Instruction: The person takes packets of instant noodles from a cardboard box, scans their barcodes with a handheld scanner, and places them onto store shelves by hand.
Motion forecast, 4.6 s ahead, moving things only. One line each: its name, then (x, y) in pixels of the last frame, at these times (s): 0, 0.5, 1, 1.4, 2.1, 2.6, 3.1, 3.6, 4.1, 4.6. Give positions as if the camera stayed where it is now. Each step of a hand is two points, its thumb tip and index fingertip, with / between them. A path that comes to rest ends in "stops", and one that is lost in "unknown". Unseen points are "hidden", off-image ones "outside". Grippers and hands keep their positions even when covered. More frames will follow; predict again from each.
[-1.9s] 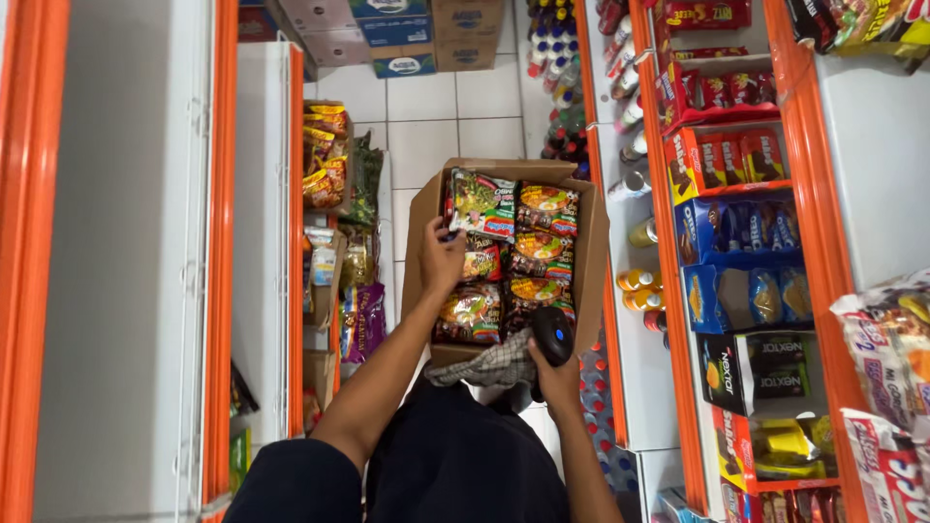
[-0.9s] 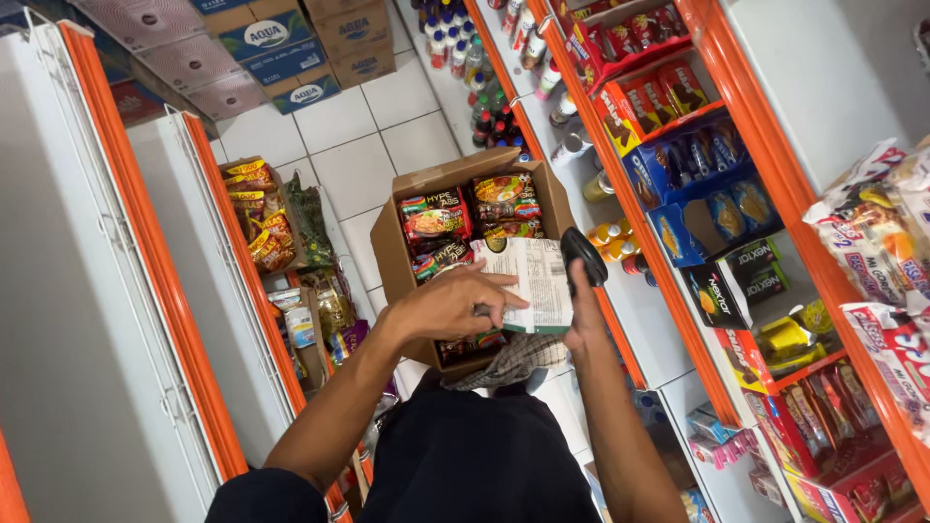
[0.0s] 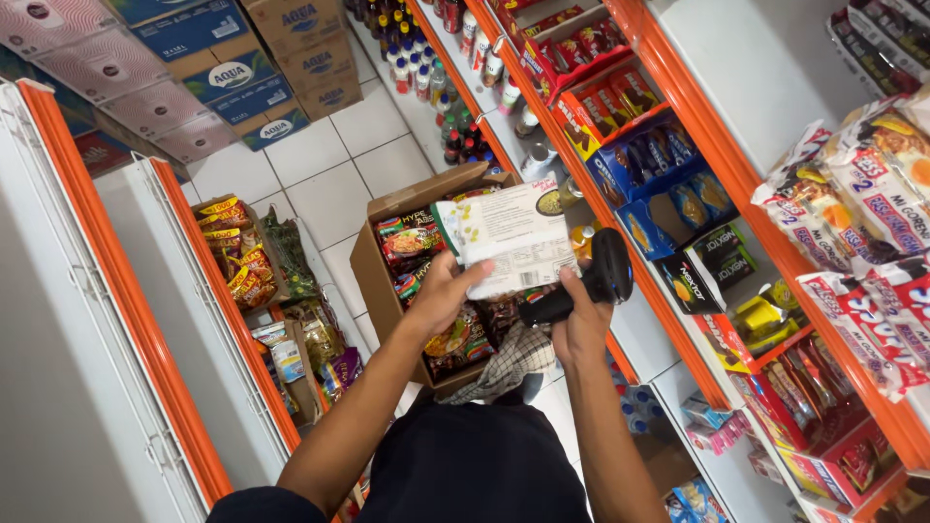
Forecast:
black handheld barcode scanner: (604, 270) (622, 305) (609, 395) outside outside outside outside outside outside outside
green and white noodle packet: (509, 238) (527, 248) (594, 282) (723, 410) outside outside outside outside outside hidden
left hand: (490, 265)/(491, 254) (516, 283)/(508, 250) (580, 320)/(572, 279) (700, 437)/(694, 399) outside outside outside outside outside outside
right hand: (564, 274)/(583, 259) (588, 304)/(598, 296) (582, 404)/(591, 396) outside outside outside outside outside outside outside

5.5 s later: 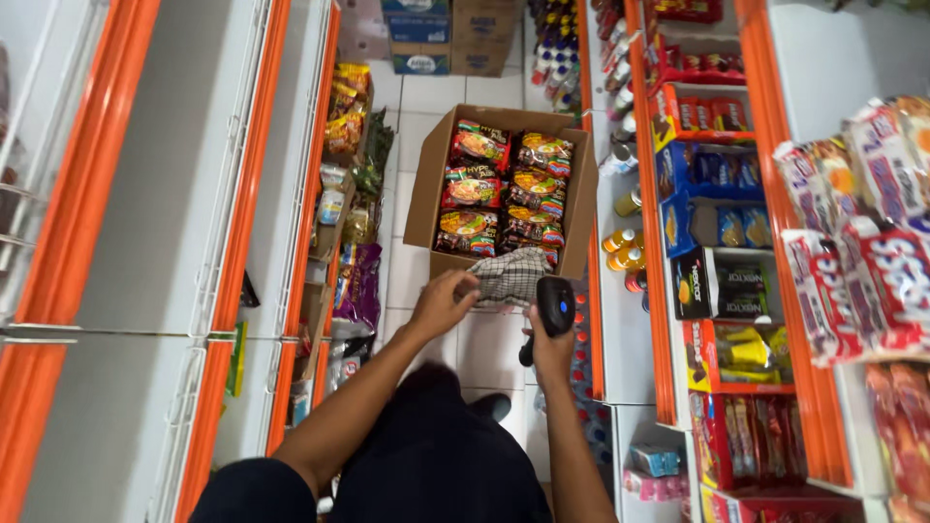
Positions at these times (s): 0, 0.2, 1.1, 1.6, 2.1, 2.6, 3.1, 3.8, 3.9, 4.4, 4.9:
black handheld barcode scanner: (555, 307) (545, 280) (579, 233) (601, 205) (615, 219) (620, 219) (614, 217) (621, 227) (611, 224) (525, 218) (554, 224)
dark brown Indomie noodle packet: (532, 232) (532, 232) (524, 221) (528, 182) (542, 183) (544, 179) (547, 179) (551, 185) (548, 175) (539, 165) (543, 163)
left hand: (476, 292)/(473, 283) (489, 255)/(486, 242) (505, 195)/(504, 210) (497, 168)/(508, 154) (513, 166)/(521, 152) (515, 165)/(529, 141) (516, 165)/(532, 134) (524, 169)/(534, 168) (519, 168)/(529, 156) (516, 151)/(523, 138) (517, 171)/(525, 134)
right hand: (530, 310)/(539, 300) (526, 283)/(532, 283) (550, 228)/(573, 225) (565, 197)/(586, 195) (575, 206)/(604, 203) (575, 213)/(602, 207) (572, 213)/(593, 210) (579, 217)/(608, 211) (577, 215)/(590, 214) (496, 217)/(509, 221) (523, 215)/(538, 214)

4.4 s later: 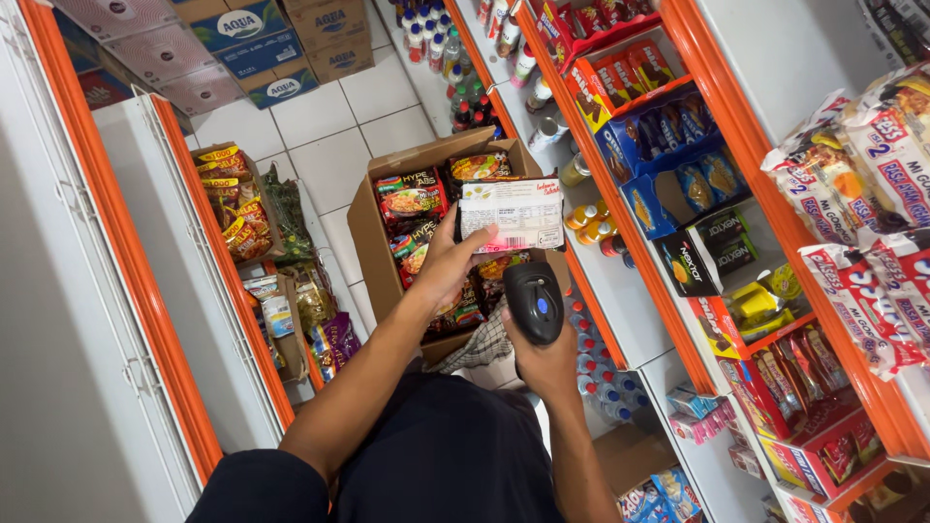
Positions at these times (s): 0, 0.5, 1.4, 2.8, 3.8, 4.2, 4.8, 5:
black handheld barcode scanner: (533, 301) (565, 296) (602, 293) (732, 415) outside outside outside outside
dark brown Indomie noodle packet: (510, 215) (516, 215) (539, 314) (652, 365) outside outside outside outside
left hand: (492, 228)/(488, 201) (502, 248)/(495, 207) (544, 269)/(552, 256) (615, 295)/(621, 302) outside outside outside outside
right hand: (504, 313)/(517, 308) (531, 299)/(541, 285) (559, 325)/(581, 287) (682, 394)/(710, 390) outside outside outside outside

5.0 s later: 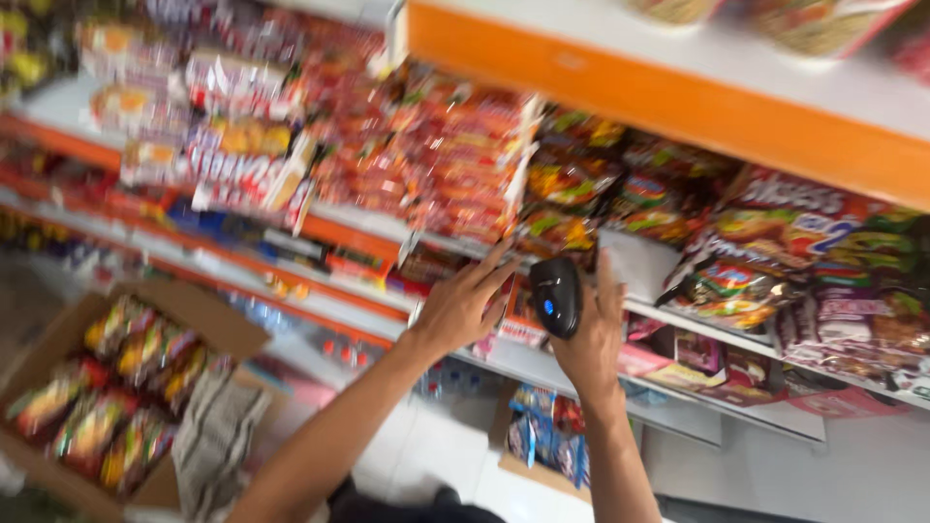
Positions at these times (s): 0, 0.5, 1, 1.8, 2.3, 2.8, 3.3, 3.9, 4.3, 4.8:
black handheld barcode scanner: (555, 296) (359, 371) (258, 393) (275, 374) (288, 336) (329, 318) (442, 319) (620, 351) (595, 402) (668, 385)
dark brown Indomie noodle packet: (190, 376) (190, 376) (190, 376) (208, 360) (206, 359) (237, 335) (353, 317) (526, 320) (564, 321) (619, 333)
left hand: (503, 303)/(513, 259) (329, 384)/(324, 371) (213, 445)/(172, 409) (225, 390)/(221, 355) (183, 366)/(207, 357) (223, 344)/(236, 317) (334, 340)/(338, 300) (521, 351)/(502, 293) (554, 357)/(534, 294) (619, 398)/(595, 325)
right hand: (543, 308)/(576, 266) (341, 391)/(343, 374) (245, 416)/(258, 412) (255, 389)/(264, 375) (265, 348)/(279, 334) (298, 337)/(316, 319) (404, 341)/(426, 315) (584, 360)/(595, 355) (572, 419)/(583, 409) (625, 378)/(656, 340)

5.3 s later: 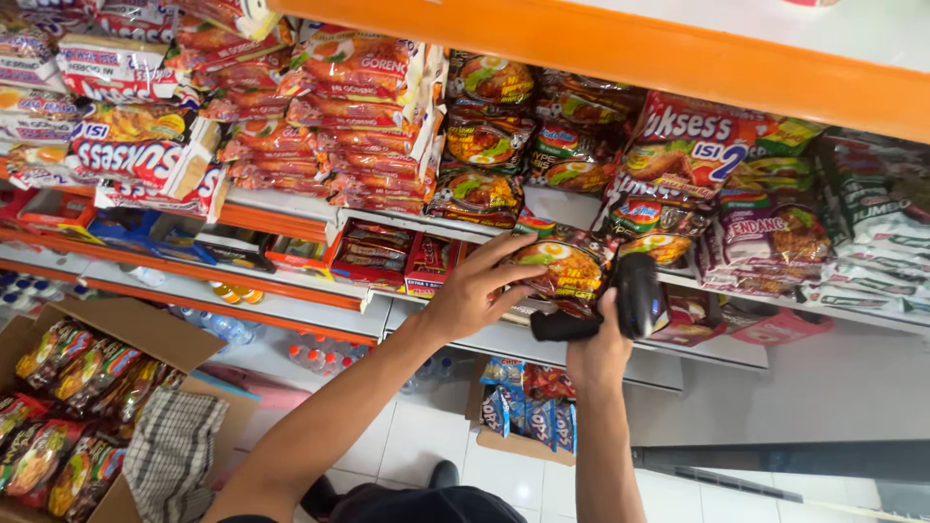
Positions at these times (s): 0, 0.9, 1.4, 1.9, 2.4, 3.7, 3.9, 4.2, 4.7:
black handheld barcode scanner: (634, 296) (656, 266) (657, 254) (632, 262) (567, 297) (225, 402) (222, 401) (221, 399) (191, 342)
dark brown Indomie noodle packet: (561, 264) (583, 226) (576, 213) (567, 210) (592, 197) stops
dark brown Indomie noodle packet: (99, 373) (99, 373) (99, 373) (99, 373) (99, 373) (146, 372) (156, 369) (156, 387) (118, 386)
left hand: (529, 296)/(541, 270) (570, 248)/(586, 213) (574, 232)/(574, 200) (548, 238)/(559, 215) (429, 324)/(424, 320) (166, 403)/(131, 379) (172, 401)/(142, 375) (139, 405)/(146, 396) (109, 406)/(124, 392)
right hand: (609, 293)/(611, 271) (616, 261)/(635, 251) (617, 252)/(638, 242) (597, 263)/(627, 250) (531, 292)/(544, 278) (207, 424)/(219, 413) (202, 424)/(215, 411) (201, 421)/(214, 411) (167, 372)/(182, 344)

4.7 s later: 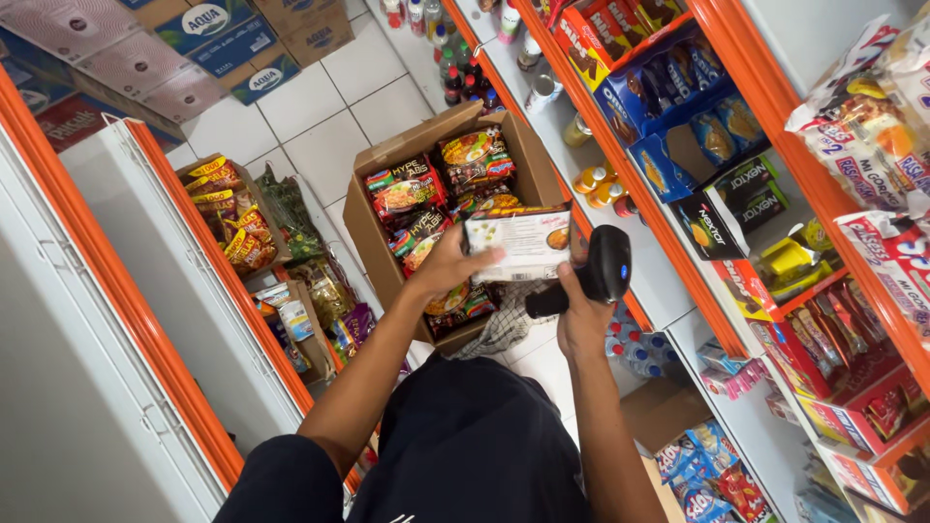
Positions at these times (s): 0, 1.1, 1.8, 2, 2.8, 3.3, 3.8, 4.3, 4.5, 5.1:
black handheld barcode scanner: (603, 266) (655, 283) (553, 305) (576, 307) (773, 399) outside outside outside outside outside
dark brown Indomie noodle packet: (519, 244) (554, 258) (536, 233) (544, 237) (805, 435) outside outside outside outside outside
left hand: (500, 254)/(496, 232) (527, 283)/(530, 233) (518, 260)/(508, 215) (527, 266)/(516, 215) (731, 430)/(777, 390) (872, 498)/(911, 471) outside outside outside outside
right hand: (563, 272)/(586, 252) (602, 285)/(629, 269) (530, 325)/(540, 326) (546, 320)/(557, 310) (784, 437)/(738, 380) outside outside outside outside outside

